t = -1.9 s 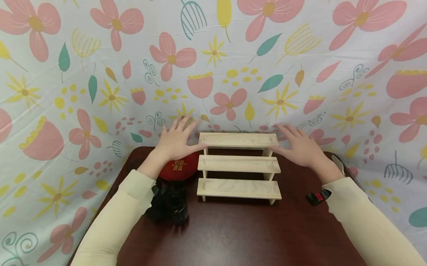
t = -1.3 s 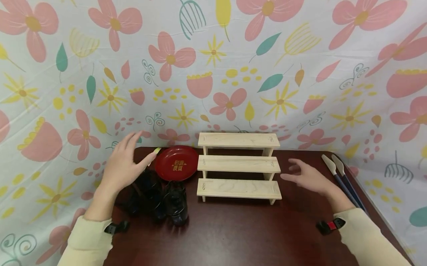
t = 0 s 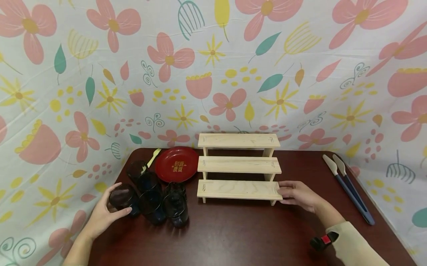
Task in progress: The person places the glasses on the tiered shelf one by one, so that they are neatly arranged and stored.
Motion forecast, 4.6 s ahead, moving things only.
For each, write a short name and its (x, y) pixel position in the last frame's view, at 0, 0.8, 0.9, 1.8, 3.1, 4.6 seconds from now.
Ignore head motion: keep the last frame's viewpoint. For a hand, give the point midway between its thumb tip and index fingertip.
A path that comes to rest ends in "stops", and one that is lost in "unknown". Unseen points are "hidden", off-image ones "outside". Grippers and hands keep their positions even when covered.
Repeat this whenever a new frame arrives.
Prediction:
dark blue translucent glass: (125, 201) (124, 201) (124, 201) (107, 169) (208, 122) (263, 125)
left hand: (132, 195) (133, 198) (131, 197) (113, 167) (215, 117) (270, 119)

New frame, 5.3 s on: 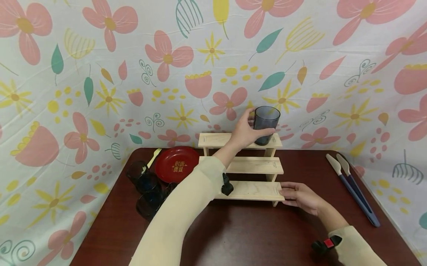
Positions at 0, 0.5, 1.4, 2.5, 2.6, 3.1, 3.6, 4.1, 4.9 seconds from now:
dark blue translucent glass: (138, 174) (138, 174) (138, 174) (138, 174) (138, 174) (137, 173) (138, 173) (138, 172) (133, 166)
left hand: (271, 117) (259, 108) (185, 117) (138, 162) (137, 164) (142, 172) (143, 171) (144, 170) (138, 162)

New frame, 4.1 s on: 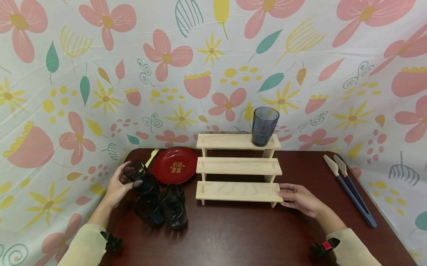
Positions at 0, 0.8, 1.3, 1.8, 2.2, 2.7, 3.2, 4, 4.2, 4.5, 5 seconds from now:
dark blue translucent glass: (135, 174) (131, 167) (126, 154) (136, 138) (159, 126) (192, 122) (213, 124) (222, 125) stops
left hand: (142, 171) (135, 163) (130, 149) (141, 131) (164, 120) (197, 115) (220, 117) (229, 118) (228, 118) (229, 119) (221, 116)

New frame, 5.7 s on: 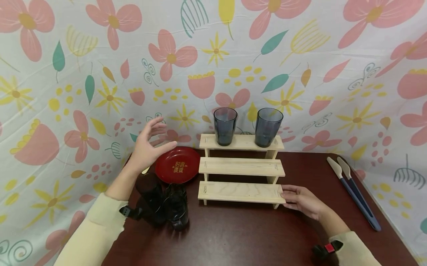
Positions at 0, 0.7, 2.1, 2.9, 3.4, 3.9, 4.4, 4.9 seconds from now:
smoky gray translucent glass: (149, 186) (149, 186) (151, 185) (150, 183) (142, 175) (142, 163) (171, 153) (215, 152)
left hand: (176, 131) (149, 174) (154, 177) (157, 179) (148, 168) (149, 157) (177, 148) (224, 145)

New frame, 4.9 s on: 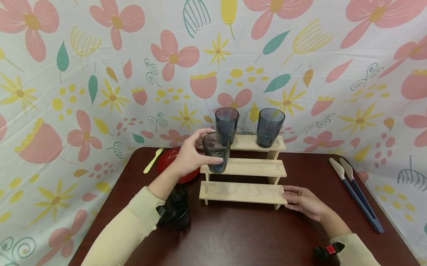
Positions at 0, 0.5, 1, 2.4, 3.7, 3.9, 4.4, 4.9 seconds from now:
smoky gray translucent glass: (216, 152) (250, 155) (266, 157) stops
left hand: (225, 145) (258, 147) (275, 149) (272, 145) (163, 191) (162, 199) (163, 205) (161, 207)

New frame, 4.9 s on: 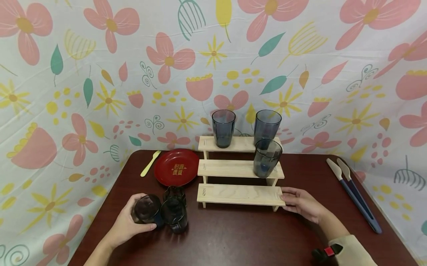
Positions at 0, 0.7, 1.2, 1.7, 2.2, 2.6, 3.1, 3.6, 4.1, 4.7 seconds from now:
smoky gray translucent glass: (149, 211) (145, 206) (140, 192) (151, 175) (183, 162) (204, 157) (218, 157) (222, 157) stops
left hand: (158, 210) (152, 203) (148, 188) (159, 171) (192, 158) (212, 152) (226, 151) (230, 151) (230, 150) (219, 152)

